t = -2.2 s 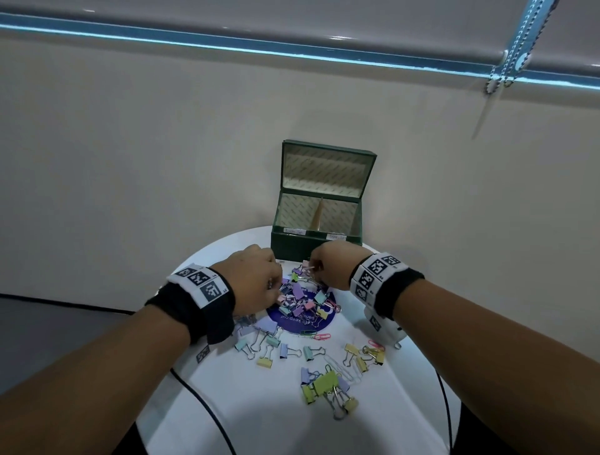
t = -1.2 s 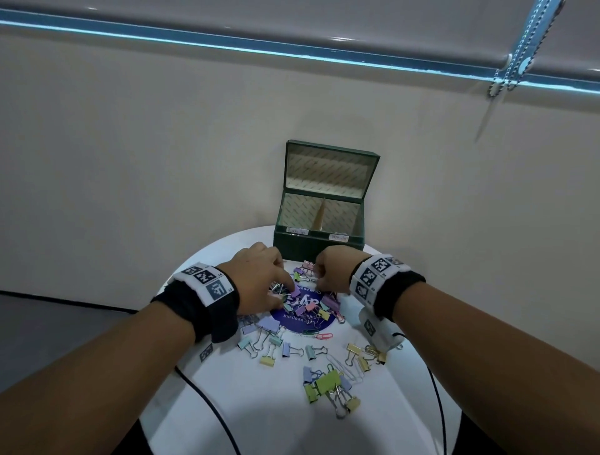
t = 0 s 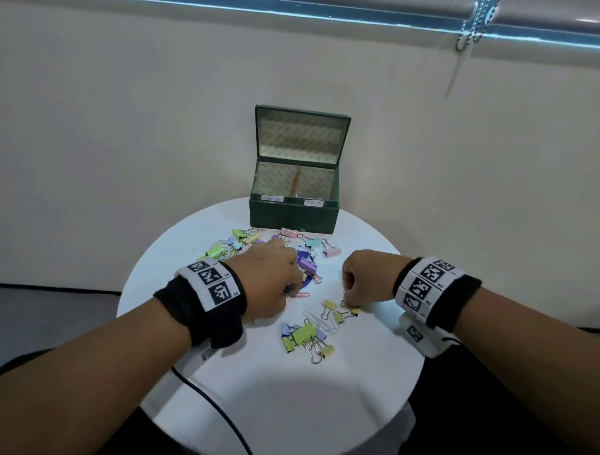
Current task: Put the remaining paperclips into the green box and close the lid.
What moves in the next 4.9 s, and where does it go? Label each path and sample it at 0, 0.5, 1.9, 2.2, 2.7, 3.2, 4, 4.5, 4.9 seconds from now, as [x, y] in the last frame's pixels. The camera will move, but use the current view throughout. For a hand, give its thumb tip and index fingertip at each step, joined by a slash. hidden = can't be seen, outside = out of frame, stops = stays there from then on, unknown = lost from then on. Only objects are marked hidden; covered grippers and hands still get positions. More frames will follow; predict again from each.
left hand: [287, 290]/[297, 295] [308, 287]/[300, 294] [327, 314]/[332, 299] [307, 280]/[295, 285] [317, 311]/[315, 306] [282, 253]/[297, 258] [296, 293]/[293, 291] [294, 291]/[286, 288] [289, 293]/[287, 294]
right hand: [350, 295]/[353, 297] [335, 199]/[342, 200] [346, 294]/[344, 295] [354, 307]/[344, 302] [355, 278]/[337, 277] [345, 283]/[336, 292] [349, 270]/[361, 278] [339, 313]/[329, 311] [327, 319]/[325, 311]

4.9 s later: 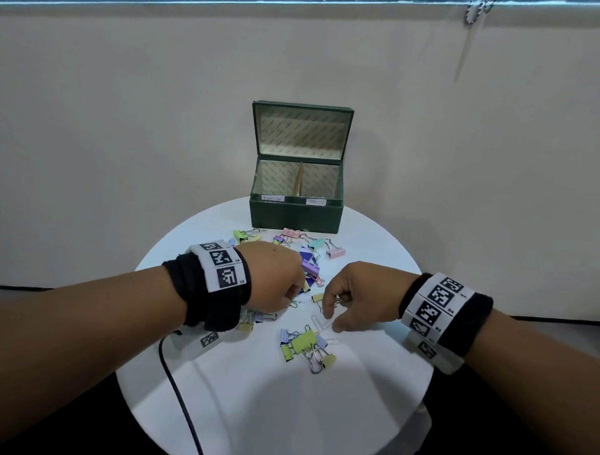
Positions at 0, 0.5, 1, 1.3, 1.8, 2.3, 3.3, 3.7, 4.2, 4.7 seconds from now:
white paperclip: [323, 322] [342, 286] [324, 208] [316, 174] hidden hidden hidden hidden hidden hidden
white paperclip: hidden [319, 321] [319, 321] [319, 321] [319, 321] [319, 321] [325, 283] [328, 267] hidden hidden
left hand: [290, 297]/[289, 298] [314, 191]/[311, 191] [285, 212]/[300, 205] [260, 269]/[264, 270] [262, 273]/[264, 276] [258, 323]/[258, 304] [285, 340]/[285, 324] [284, 315]/[309, 310] [286, 333]/[276, 322] [277, 299]/[288, 290]
right hand: [331, 324]/[329, 316] [338, 306]/[338, 303] [334, 268]/[341, 272] [328, 180]/[331, 184] [364, 177]/[350, 180] [379, 250]/[364, 249] [342, 325]/[340, 327] [337, 278]/[321, 278] [310, 325]/[298, 327] [325, 274]/[328, 274]

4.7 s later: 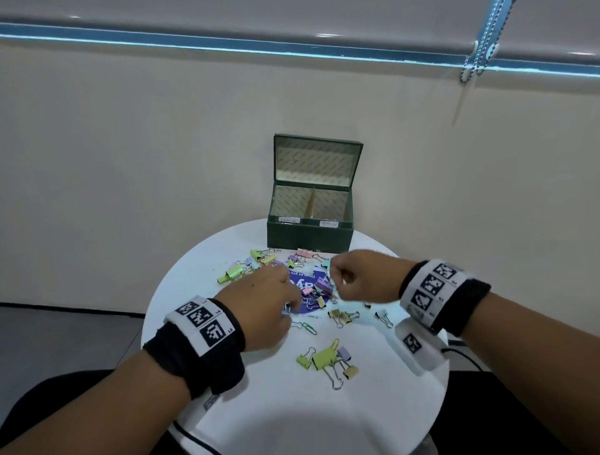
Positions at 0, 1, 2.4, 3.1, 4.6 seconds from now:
left hand: [296, 313]/[305, 305] [326, 200]/[325, 207] [270, 285]/[281, 291] [280, 323]/[274, 316] [262, 259]/[266, 257]
right hand: [339, 290]/[343, 290] [361, 293]/[353, 300] [342, 274]/[348, 287] [334, 291]/[339, 297] [350, 301]/[349, 305]

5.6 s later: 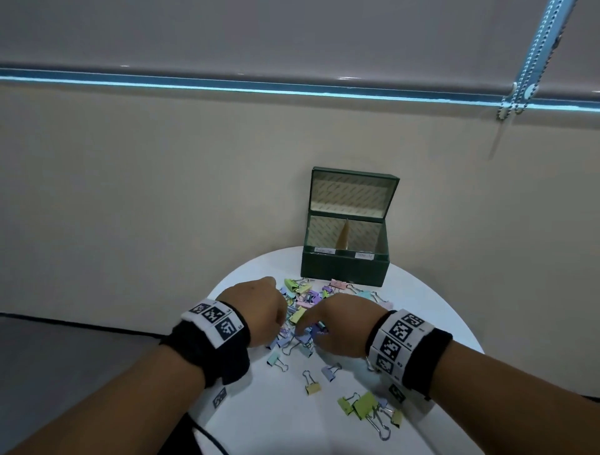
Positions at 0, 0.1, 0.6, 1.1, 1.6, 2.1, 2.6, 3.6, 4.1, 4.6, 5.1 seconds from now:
left hand: [279, 321]/[281, 323] [280, 321]/[284, 324] [288, 300]/[283, 307] [280, 308]/[287, 308] [282, 327]/[279, 330] [277, 304]/[280, 304] [277, 287]/[273, 300] [302, 258]/[307, 272] [361, 225]/[365, 227] [295, 266]/[302, 268] [280, 303]/[282, 294]
right hand: [317, 334]/[294, 332] [316, 339]/[297, 334] [320, 327]/[311, 322] [331, 318]/[322, 314] [324, 330]/[327, 329] [316, 284]/[313, 290] [310, 324]/[314, 323] [397, 270]/[389, 274] [390, 302]/[378, 298] [389, 302]/[381, 298] [314, 313]/[296, 298]

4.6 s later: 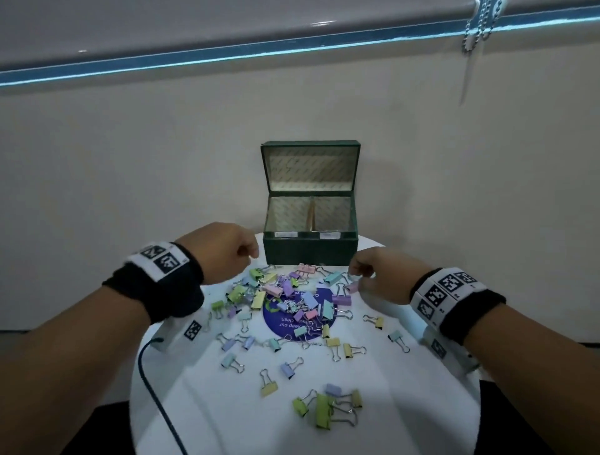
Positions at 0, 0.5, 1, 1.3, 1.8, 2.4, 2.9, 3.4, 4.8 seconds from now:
left hand: [249, 257]/[259, 257] [240, 298]/[243, 288] [216, 277]/[218, 269] [236, 293]/[250, 278] [229, 293]/[232, 283] [228, 284]/[234, 271] [244, 288]/[247, 274] [237, 276]/[235, 274] [232, 286]/[240, 286]
right hand: [361, 281]/[351, 278] [277, 305]/[259, 290] [257, 307]/[255, 297] [270, 286]/[270, 291] [256, 300]/[260, 294] [327, 205]/[326, 206] [330, 243]/[333, 245] [340, 293]/[329, 286] [325, 197]/[319, 195]

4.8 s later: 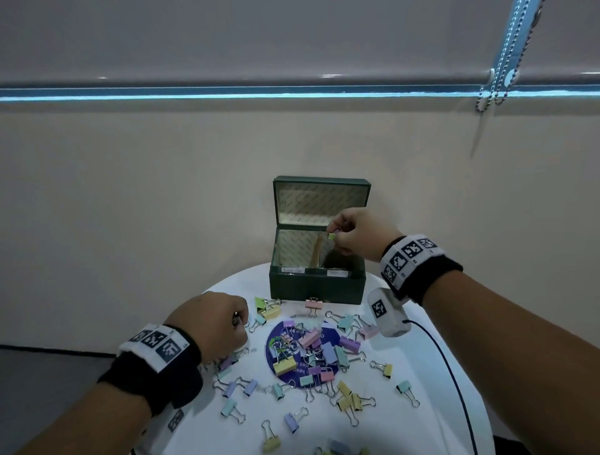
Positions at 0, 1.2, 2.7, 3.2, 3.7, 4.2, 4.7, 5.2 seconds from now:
lime green binder clip: [261, 303] [261, 303] [246, 300] [279, 228] hidden hidden hidden hidden
left hand: [237, 321]/[244, 321] [291, 243]/[292, 243] [254, 323]/[247, 314] [295, 245]/[291, 229] [252, 297]/[262, 289] [207, 344]/[235, 329] [228, 339]/[234, 326] [208, 326]/[226, 317]
right hand: [336, 236]/[331, 234] [346, 317]/[329, 309] [301, 309]/[297, 319] [293, 330]/[290, 322] [299, 303]/[302, 303] [279, 265]/[271, 245] [263, 356]/[251, 348] [249, 353]/[243, 355]

